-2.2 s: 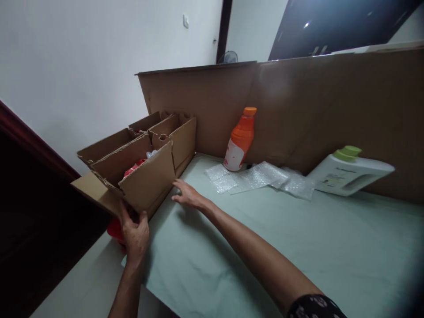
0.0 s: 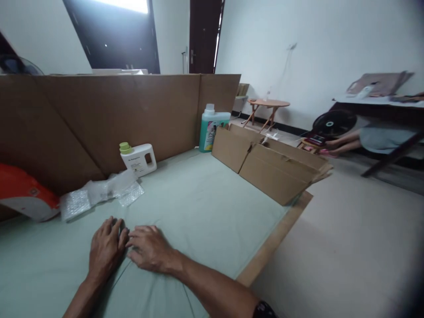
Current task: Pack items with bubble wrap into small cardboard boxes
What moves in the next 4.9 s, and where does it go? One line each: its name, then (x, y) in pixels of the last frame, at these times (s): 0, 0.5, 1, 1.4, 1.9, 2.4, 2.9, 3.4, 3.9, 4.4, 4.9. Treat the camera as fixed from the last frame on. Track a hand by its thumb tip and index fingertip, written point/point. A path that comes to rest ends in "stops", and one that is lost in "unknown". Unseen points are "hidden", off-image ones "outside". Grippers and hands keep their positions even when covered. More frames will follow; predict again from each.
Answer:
cardboard box with white and purple packs: (278, 174) (243, 188) (191, 208) (141, 228) (147, 204) (138, 202) (138, 202) (138, 202) (138, 202) (124, 196) (113, 202)
wide bubble wrap sheet: (83, 200) (83, 200) (83, 200) (83, 200) (83, 200) (79, 195) (71, 207) outside (135, 283) (132, 280) (132, 280)
left hand: (124, 231)/(121, 222) (156, 279)/(155, 256) (144, 274)/(138, 252) (116, 273)/(98, 251) (124, 251)/(114, 228) (95, 196)/(99, 190) (38, 221)/(52, 221) outside/(68, 314) (76, 315)/(70, 293) (107, 236)/(100, 217) (67, 215)/(63, 204)

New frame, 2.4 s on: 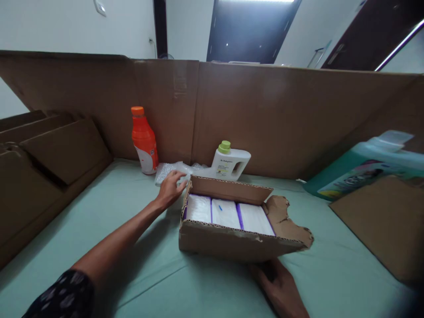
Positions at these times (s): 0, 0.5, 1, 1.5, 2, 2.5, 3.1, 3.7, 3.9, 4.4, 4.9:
cardboard box with white and purple packs: (232, 225) (232, 225) (232, 225) (232, 225) (215, 207) (204, 206) stops
wide bubble wrap sheet: (171, 172) (168, 183) (132, 309) outside outside outside outside outside outside outside (205, 309)
bubble wrap sheet: hidden hidden (166, 175) (166, 175) (166, 175) (166, 175) (161, 172) (84, 247) outside outside outside
left hand: (184, 182)/(187, 178) (153, 186)/(157, 189) (112, 314)/(142, 291) (144, 295)/(143, 259) (182, 231)/(182, 206) (158, 183)/(159, 173) (157, 177)/(154, 173) (87, 238)/(93, 238) outside/(70, 305) outside outside/(105, 292)
right hand: (251, 261)/(252, 252) (250, 258)/(249, 244) outside/(226, 301) outside/(247, 293) (234, 239)/(240, 231) (231, 236)/(233, 225) (230, 235)/(232, 224) (239, 239)/(241, 224) outside/(217, 263) outside (247, 305)/(249, 309)

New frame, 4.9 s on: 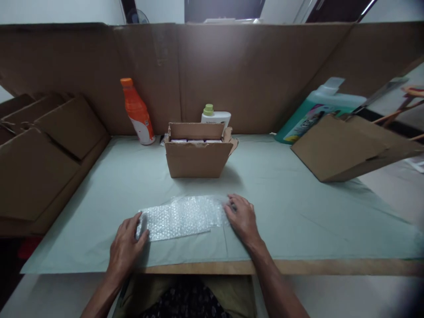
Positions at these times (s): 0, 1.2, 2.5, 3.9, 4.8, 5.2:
wide bubble wrap sheet: (205, 210) (174, 221) (191, 221) (203, 219) (211, 112) (201, 142)
bubble wrap sheet: (174, 221) (168, 224) (189, 224) (202, 223) (210, 112) (201, 140)
left hand: (145, 229)/(140, 214) (143, 219)/(146, 213) (163, 220)/(166, 206) (178, 220)/(174, 204) (177, 129)/(183, 122) (181, 145)/(183, 150)
right hand: (230, 203)/(232, 205) (199, 213)/(202, 216) (216, 202)/(212, 190) (227, 217)/(229, 209) (235, 126)/(228, 120) (223, 146)/(223, 149)

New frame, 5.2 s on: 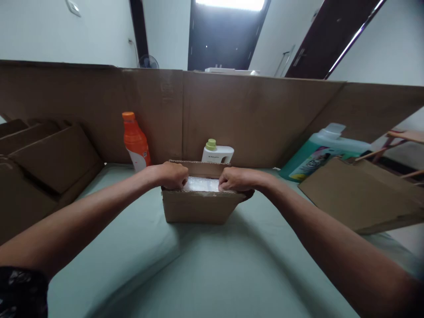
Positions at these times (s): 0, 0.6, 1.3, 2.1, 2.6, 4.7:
cardboard box with white and purple packs: (201, 199) (201, 199) (209, 198) (114, 205) (94, 171) (88, 169)
wide bubble wrap sheet: (202, 185) (204, 184) (206, 186) (113, 195) (90, 163) hidden
bubble wrap sheet: (202, 185) (204, 184) (206, 186) (113, 195) (90, 163) hidden
left hand: (179, 187)/(180, 191) (194, 181)/(181, 190) (188, 210)/(173, 183) (96, 233)/(56, 219) (95, 199)/(66, 192) (147, 273)/(149, 252)
right hand: (227, 191)/(228, 195) (217, 180)/(228, 192) (223, 210)/(226, 205) (143, 207)/(146, 193) (111, 188)/(120, 173) unknown

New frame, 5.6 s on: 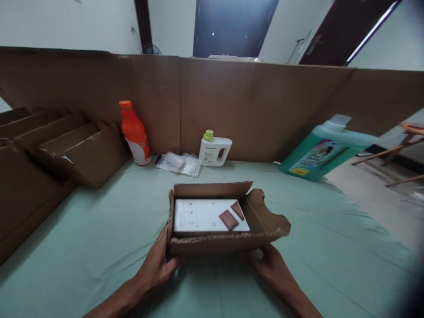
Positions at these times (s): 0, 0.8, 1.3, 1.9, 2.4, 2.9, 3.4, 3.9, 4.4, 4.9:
cardboard box with white chocolate-print carton: (219, 221) (217, 186) (215, 187) (190, 186) stops
long narrow bubble wrap strip: (172, 162) (179, 161) (155, 188) (147, 205) (168, 254) (175, 263) (170, 277) (181, 257) (187, 255) (187, 255)
left hand: (182, 249)/(177, 217) (175, 162)/(179, 152) (150, 183)/(157, 183) (146, 201)/(148, 199) (161, 264)/(170, 254) (158, 278)/(168, 268) (126, 278)/(129, 269) (129, 267)/(128, 258) (164, 212)/(159, 192) (167, 236)/(166, 214)
right hand: (243, 246)/(242, 238) (232, 217)/(235, 215) (227, 213)/(232, 203) (214, 213)/(220, 202) (190, 282)/(193, 252) (183, 295)/(191, 255) (225, 290)/(235, 265) (233, 263)/(241, 239) (216, 218)/(224, 200) (213, 224)/(211, 209)

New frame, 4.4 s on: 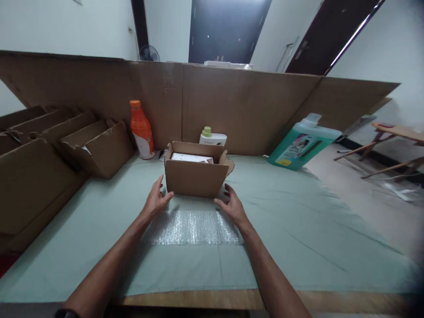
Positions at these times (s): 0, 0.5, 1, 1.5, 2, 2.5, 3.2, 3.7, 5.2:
long narrow bubble wrap strip: (192, 228) (192, 228) (192, 228) (201, 257) (192, 275) (195, 239) (192, 242) (189, 240) (191, 262)
left hand: (173, 194)/(168, 179) (176, 214)/(174, 197) (143, 237)/(142, 222) (156, 214)/(160, 214) (182, 269)/(189, 247) (179, 259)/(182, 235) (177, 278)/(185, 261) (180, 269)/(183, 249) (184, 261)/(185, 247)
right hand: (216, 199)/(222, 186) (213, 203)/(212, 192) (242, 225)/(239, 216) (239, 276)/(239, 249) outside (213, 292)/(211, 269) (204, 276)/(194, 270) (199, 273)/(190, 262) (200, 267)/(193, 260)

